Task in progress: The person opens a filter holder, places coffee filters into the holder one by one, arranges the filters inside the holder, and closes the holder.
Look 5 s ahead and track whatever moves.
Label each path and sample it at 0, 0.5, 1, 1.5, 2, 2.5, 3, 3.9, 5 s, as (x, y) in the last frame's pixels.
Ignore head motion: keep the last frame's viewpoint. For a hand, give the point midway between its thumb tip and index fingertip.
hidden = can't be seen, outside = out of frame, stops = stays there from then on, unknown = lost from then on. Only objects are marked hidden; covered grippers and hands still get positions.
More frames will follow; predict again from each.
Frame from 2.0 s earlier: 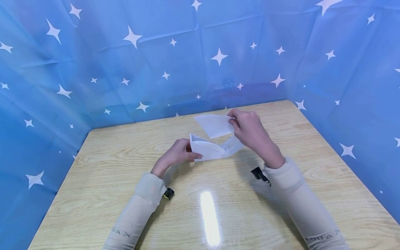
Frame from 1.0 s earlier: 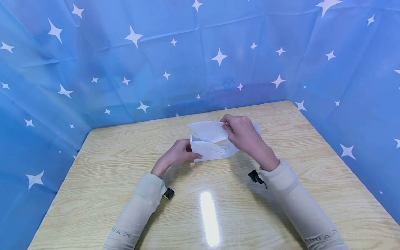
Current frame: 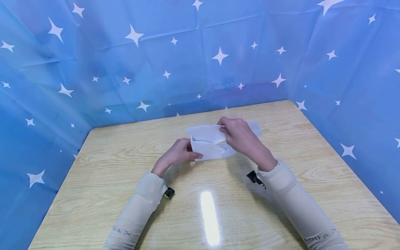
right hand: (223, 129) (223, 130) (222, 132) (223, 134) (222, 134) (222, 135) (223, 137) (223, 140) (224, 140)

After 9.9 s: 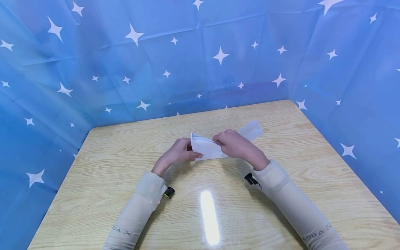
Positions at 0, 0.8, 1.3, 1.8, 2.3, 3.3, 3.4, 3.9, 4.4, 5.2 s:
right hand: (224, 146) (223, 146) (222, 146) (221, 145) (222, 138) (241, 130) (243, 131) (250, 133) stops

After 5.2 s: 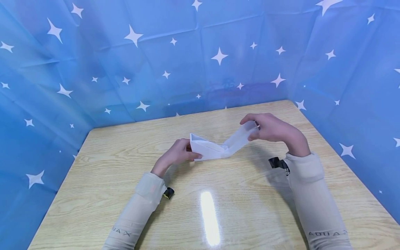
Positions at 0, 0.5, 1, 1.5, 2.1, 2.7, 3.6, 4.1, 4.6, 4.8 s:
right hand: (250, 131) (250, 132) (249, 131) (248, 130) (244, 128) (241, 128) (233, 129) (229, 130) stops

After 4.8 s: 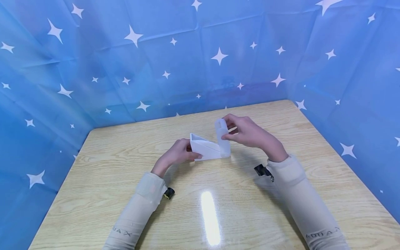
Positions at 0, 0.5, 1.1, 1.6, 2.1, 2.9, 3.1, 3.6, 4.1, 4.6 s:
right hand: (227, 132) (224, 134) (222, 135) (221, 135) (220, 136) (218, 138) (217, 138) (216, 141) stops

